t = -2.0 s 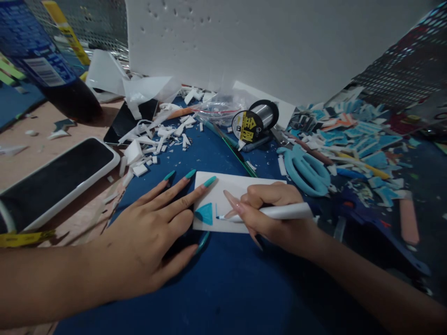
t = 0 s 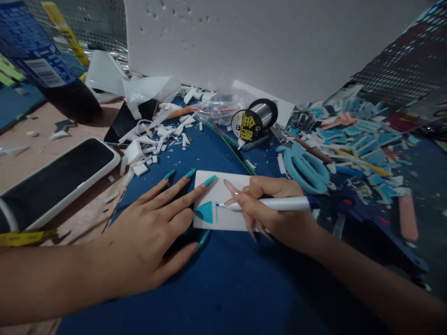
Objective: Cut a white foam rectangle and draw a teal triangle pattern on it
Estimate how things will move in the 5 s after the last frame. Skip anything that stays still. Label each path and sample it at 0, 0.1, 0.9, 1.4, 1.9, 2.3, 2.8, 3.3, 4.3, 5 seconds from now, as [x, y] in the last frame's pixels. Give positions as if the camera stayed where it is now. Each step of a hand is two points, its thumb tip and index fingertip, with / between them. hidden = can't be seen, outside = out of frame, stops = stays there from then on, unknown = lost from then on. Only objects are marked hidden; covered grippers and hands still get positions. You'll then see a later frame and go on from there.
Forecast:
white marker with blue tip: [269, 204] [269, 205] [272, 207] [268, 187] [266, 192] [266, 193] [268, 192] [269, 195] [271, 206] [266, 210]
right hand: [229, 195]/[259, 217] [229, 195]/[261, 218] [227, 202]/[256, 218] [220, 184]/[245, 201] [217, 188]/[241, 207] [224, 189]/[247, 209] [226, 186]/[249, 206] [226, 189]/[258, 206] [226, 207]/[261, 218] [217, 215]/[251, 225]

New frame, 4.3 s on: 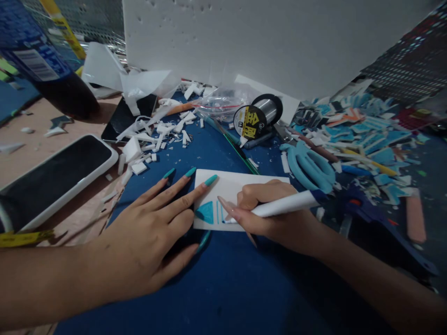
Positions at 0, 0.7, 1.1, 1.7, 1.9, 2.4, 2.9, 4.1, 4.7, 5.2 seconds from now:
white marker with blue tip: [275, 207] [270, 212] [276, 207] [271, 198] [275, 198] [276, 201] [276, 206] stops
right hand: [228, 208]/[264, 220] [219, 216]/[254, 227] [229, 203]/[263, 218] [222, 190]/[248, 213] [230, 187]/[254, 215] [232, 195]/[267, 213] [228, 200]/[263, 216] [225, 198]/[262, 217] [225, 203]/[266, 220] [225, 200]/[263, 220]

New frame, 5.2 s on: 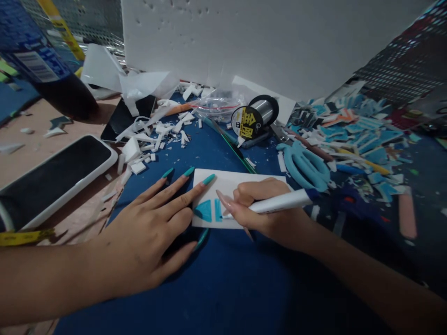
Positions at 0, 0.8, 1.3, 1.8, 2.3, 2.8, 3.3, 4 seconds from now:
white marker with blue tip: [270, 205] [271, 208] [281, 196] hidden hidden [236, 255] [218, 278] [211, 191]
left hand: [192, 238]/[189, 222] [192, 237]/[192, 220] [191, 237]/[192, 219] [184, 239]/[187, 220] [176, 234]/[194, 225] [157, 242]/[179, 216] [150, 252]/[198, 236] [162, 199]/[174, 172]
right hand: [223, 198]/[260, 218] [224, 204]/[264, 214] [228, 193]/[255, 205] [271, 189]/[259, 216] [216, 266]/[227, 255] [219, 253]/[244, 257] [211, 285]/[235, 284] [244, 178]/[238, 180]

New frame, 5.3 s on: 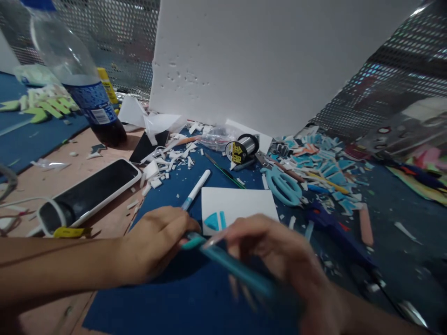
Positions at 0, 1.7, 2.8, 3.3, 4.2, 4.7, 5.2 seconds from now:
white foam rectangle: [239, 207] [223, 213] [229, 207] stops
dark teal marker: [241, 273] [247, 200] [263, 202] [264, 204] [258, 201] stops
dark marker cap with translucent end: hidden [187, 219] [185, 207] [181, 207] [188, 221] [189, 216] [190, 216]
left hand: [192, 231]/[197, 235] [200, 239]/[199, 211] [194, 223]/[198, 187] [187, 223]/[194, 192] [199, 235]/[201, 209] [199, 231]/[207, 204] [196, 231]/[214, 199]
right hand: outside/[219, 242] [233, 235]/[231, 208] [252, 180]/[244, 202] [258, 178]/[254, 212] [218, 195]/[244, 207] [220, 195]/[247, 212] [221, 196]/[247, 211]

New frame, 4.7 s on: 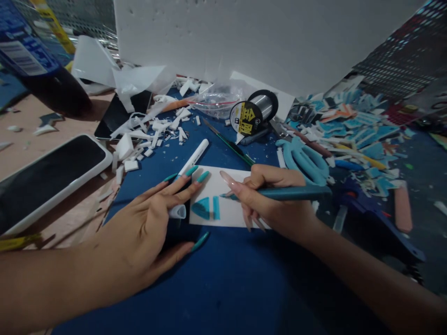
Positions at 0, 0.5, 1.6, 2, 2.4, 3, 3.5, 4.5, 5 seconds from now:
dark teal marker: [279, 194] [277, 193] [278, 196] [279, 199] [280, 201] [280, 205] [280, 207] [283, 201] [278, 194]
left hand: [193, 230]/[204, 196] [190, 230]/[214, 189] [187, 228]/[203, 192] [191, 228]/[198, 198] [188, 227]/[203, 196] [190, 227]/[194, 204] [190, 225]/[203, 197] [188, 225]/[200, 195] [188, 227]/[203, 192]
right hand: [223, 180]/[260, 202] [223, 181]/[261, 201] [225, 186]/[268, 212] [226, 189]/[261, 215] [226, 193]/[269, 215] [228, 200]/[278, 213] [225, 206]/[275, 213] [232, 188]/[269, 214] [227, 182]/[265, 204]

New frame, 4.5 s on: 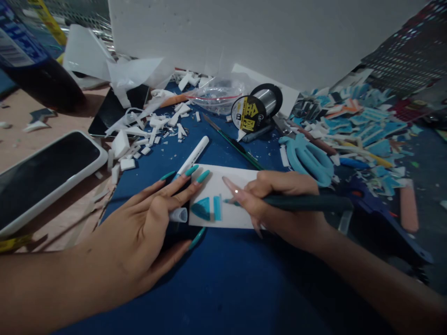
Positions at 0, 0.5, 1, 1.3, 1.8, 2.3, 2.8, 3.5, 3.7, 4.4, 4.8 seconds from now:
dark teal marker: [288, 202] [283, 195] [287, 195] [287, 196] [288, 202] [288, 207] [285, 209] [287, 203] [287, 208] [286, 203] [284, 198]
right hand: [233, 188]/[273, 216] [228, 182]/[269, 205] [231, 182]/[273, 203] [233, 184]/[273, 209] [232, 192]/[280, 211] [235, 204]/[290, 212] [229, 206]/[285, 212] [229, 195]/[278, 210] [229, 205]/[278, 213] [229, 197]/[275, 211] [228, 185]/[267, 209]

